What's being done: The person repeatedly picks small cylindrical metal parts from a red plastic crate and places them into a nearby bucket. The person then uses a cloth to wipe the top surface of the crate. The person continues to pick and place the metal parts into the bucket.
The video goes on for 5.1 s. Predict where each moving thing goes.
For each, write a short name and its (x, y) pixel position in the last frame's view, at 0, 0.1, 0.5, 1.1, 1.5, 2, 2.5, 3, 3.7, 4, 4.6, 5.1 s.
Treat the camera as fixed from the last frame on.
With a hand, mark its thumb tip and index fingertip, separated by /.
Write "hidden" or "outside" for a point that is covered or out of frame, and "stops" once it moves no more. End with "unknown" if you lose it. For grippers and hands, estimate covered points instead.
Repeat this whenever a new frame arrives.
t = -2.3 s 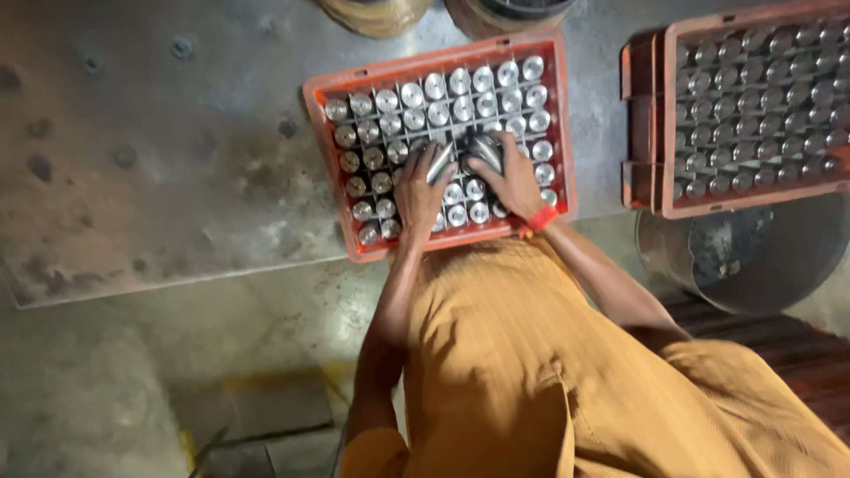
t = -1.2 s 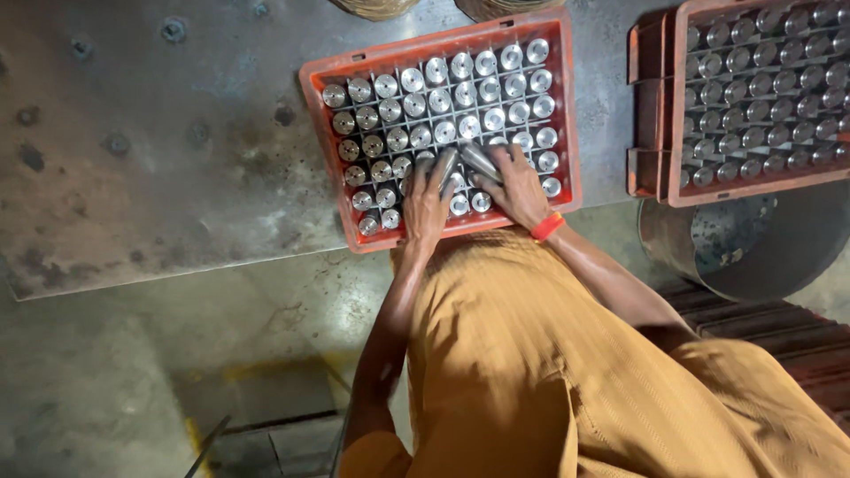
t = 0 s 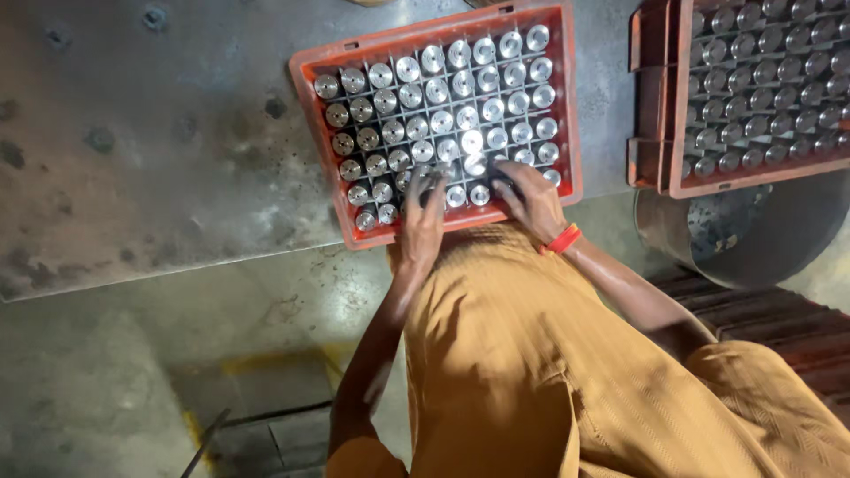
steel cylinder: (479, 195) (479, 195) (485, 190) (496, 199) (474, 200) hidden hidden hidden hidden hidden hidden hidden
steel cylinder: (485, 52) (485, 52) (485, 52) (485, 52) (485, 52) hidden hidden hidden hidden hidden (487, 37) (480, 92)
steel cylinder: (511, 45) (511, 45) (511, 45) (511, 45) (511, 45) (511, 45) (511, 45) (511, 45) (511, 45) (511, 45) (519, 24) (551, 56)
left hand: (434, 198)/(440, 179) (450, 202)/(455, 184) (454, 200)/(462, 190) (453, 221)/(462, 198) (450, 178)/(449, 157) (494, 57)/(470, 24) (510, 31)/(482, 5) (514, 42)/(480, 10) (505, 48)/(468, 12) (503, 43)/(472, 5) (503, 46)/outside (494, 109)/(487, 73)
right hand: (493, 188)/(495, 165) (491, 194)/(496, 168) (486, 200)/(490, 173) (503, 215)/(492, 186) (509, 160)/(506, 125) (509, 50)/(515, 16) (521, 37)/(524, 0) (519, 40)/outside (502, 43)/(509, 2) (498, 38)/outside (512, 24)/(522, 4) (542, 50)/(532, 56)

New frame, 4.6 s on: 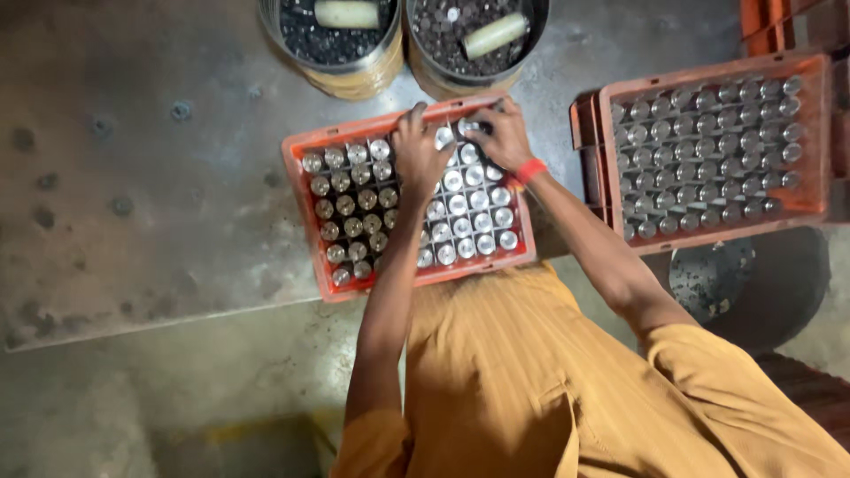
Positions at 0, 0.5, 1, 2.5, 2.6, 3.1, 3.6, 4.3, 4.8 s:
steel cylinder: (442, 137) (443, 178) (442, 136) stops
steel cylinder: (467, 127) (498, 150) (466, 132) stops
steel cylinder: (472, 183) (472, 183) (472, 183) (472, 183) (472, 183) (472, 183) (475, 174) (499, 191) (476, 177)
left hand: (460, 143)/(440, 109) (459, 191)/(450, 163) (452, 154)/(459, 138) (452, 184)/(453, 168) (455, 189)/(450, 175) (435, 148)/(426, 134) (465, 182)/(443, 169) (464, 200)/(441, 180) (466, 215)/(445, 199)
right hand: (463, 127)/(470, 114) (490, 146)/(485, 150) (475, 153)/(476, 129) (489, 178)/(500, 156) (483, 183)/(498, 156) (500, 182)/(519, 163) (471, 180)/(486, 147) (482, 193)/(493, 177) (478, 209)/(488, 179)

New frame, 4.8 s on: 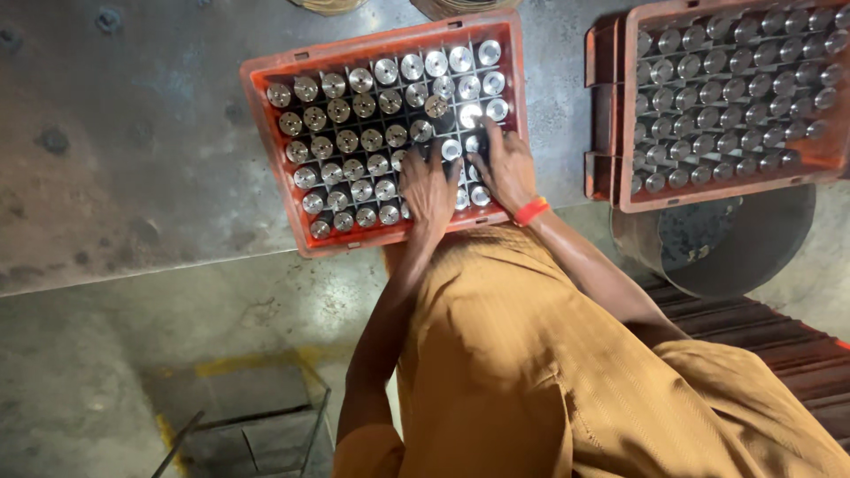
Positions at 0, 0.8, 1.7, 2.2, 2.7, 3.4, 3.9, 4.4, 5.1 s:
steel cylinder: hidden hidden (524, 167) (478, 170) stops
steel cylinder: (479, 195) (479, 195) (479, 195) (479, 195) (483, 196) (500, 198) hidden hidden (488, 192)
left hand: (458, 159)/(434, 141) (454, 180)/(452, 152) (418, 172)/(426, 161) (450, 202)/(452, 186) (456, 202)/(464, 190) (465, 222)/(465, 199) (496, 158)/(509, 144) (502, 152)/(499, 155) (487, 146)/(479, 142)
right hand: (471, 154)/(485, 119) (479, 176)/(489, 146) (544, 148)/(530, 137) (492, 199)/(504, 168) (485, 206)/(491, 169) (498, 212)/(497, 186) (524, 198)/(500, 194) (510, 194)/(492, 195) (513, 218)/(508, 198)

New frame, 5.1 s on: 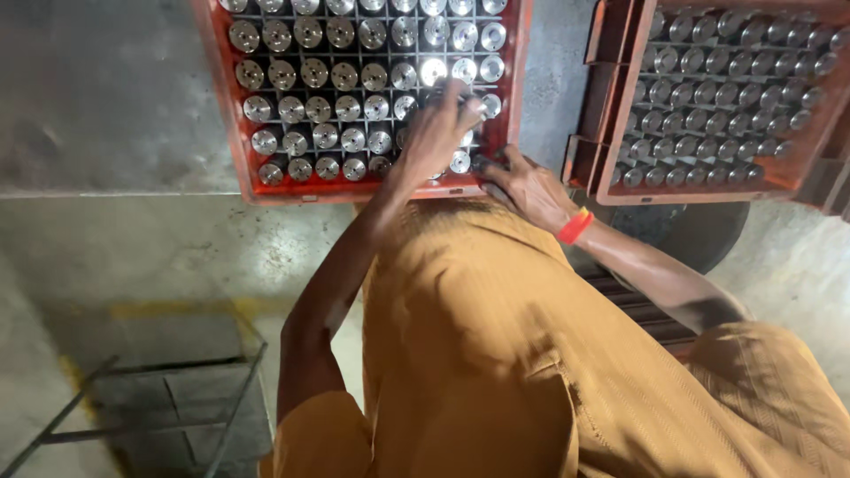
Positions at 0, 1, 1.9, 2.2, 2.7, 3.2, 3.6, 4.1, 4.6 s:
steel cylinder: (493, 37) (493, 37) (493, 37) (489, 35) (552, 29) (489, 31) stops
steel cylinder: outside outside outside outside outside outside outside (507, 11) (494, 11)
left hand: (470, 109)/(461, 104) (498, 63)/(480, 54) (453, 84)/(448, 53) (473, 130)/(495, 86) (410, 105)/(407, 91) (293, 172)/(290, 163) (242, 192)/(237, 183) (245, 207)/(240, 198) (251, 148)/(205, 133)
right hand: (485, 194)/(484, 171) (497, 120)/(509, 108) (501, 86)/(512, 60) (471, 47)/(491, 17) (568, 18)/(556, 13) (503, 37)/(512, 9) outside (503, 39)/(525, 8) (500, 28)/outside

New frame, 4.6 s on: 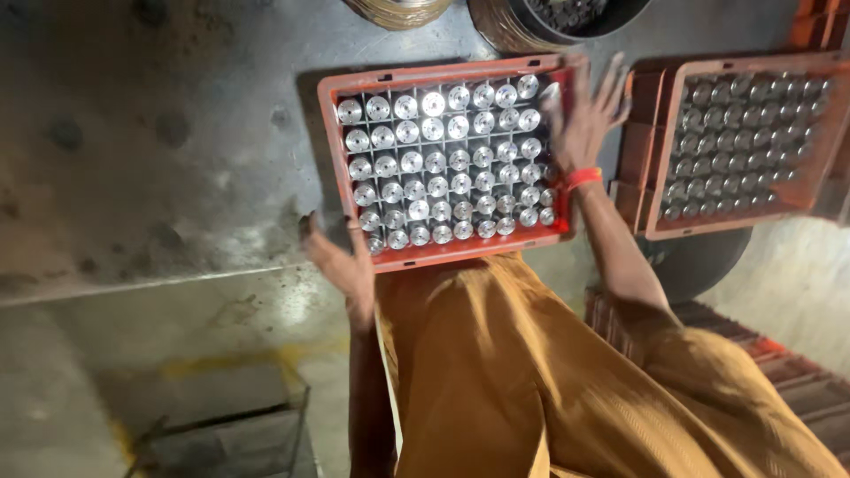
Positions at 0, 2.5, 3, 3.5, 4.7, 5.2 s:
handful of small dark caps: hidden hidden hidden (547, 80) (388, 278) (409, 272)
left hand: (353, 223)/(313, 215) (348, 288)/(338, 283) (387, 244)/(374, 234) (403, 236)/(401, 226) (371, 271)/(377, 258) (384, 261)/(393, 256)

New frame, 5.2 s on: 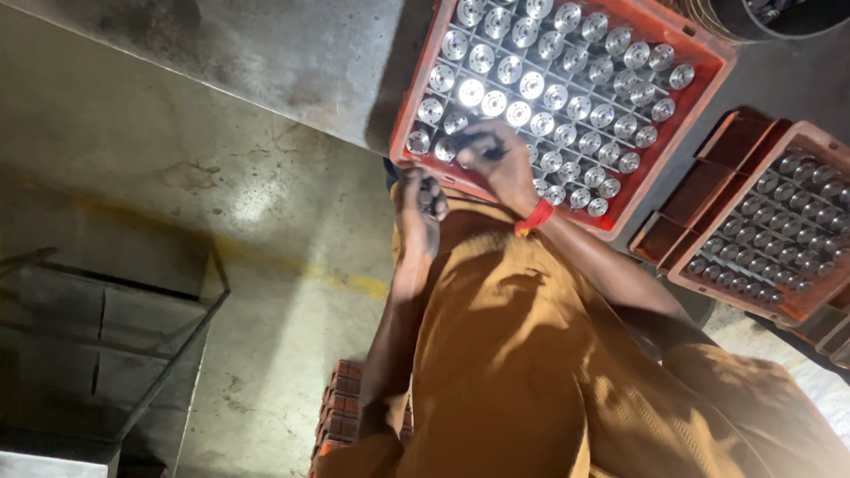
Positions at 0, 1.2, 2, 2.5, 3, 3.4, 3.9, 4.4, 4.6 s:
handful of small dark caps: (430, 197) (435, 195) (442, 193) (467, 197) (461, 197) (483, 200) (468, 195) (504, 206) (491, 195)
left hand: (412, 171)/(423, 172) (422, 164)/(435, 170) (435, 168)/(449, 168) (469, 174)/(477, 159) (469, 174)/(472, 177) (496, 178)/(494, 158) (469, 169)/(475, 171) (517, 179)/(518, 179) (496, 169)/(507, 177)
right hand: (459, 156)/(465, 144) (477, 162)/(479, 151) (500, 172)/(502, 161) (496, 181)/(497, 157) (513, 185)/(515, 177) (512, 183)/(512, 171) (529, 194)/(532, 191) (534, 197)/(530, 190) (551, 200)/(556, 193)

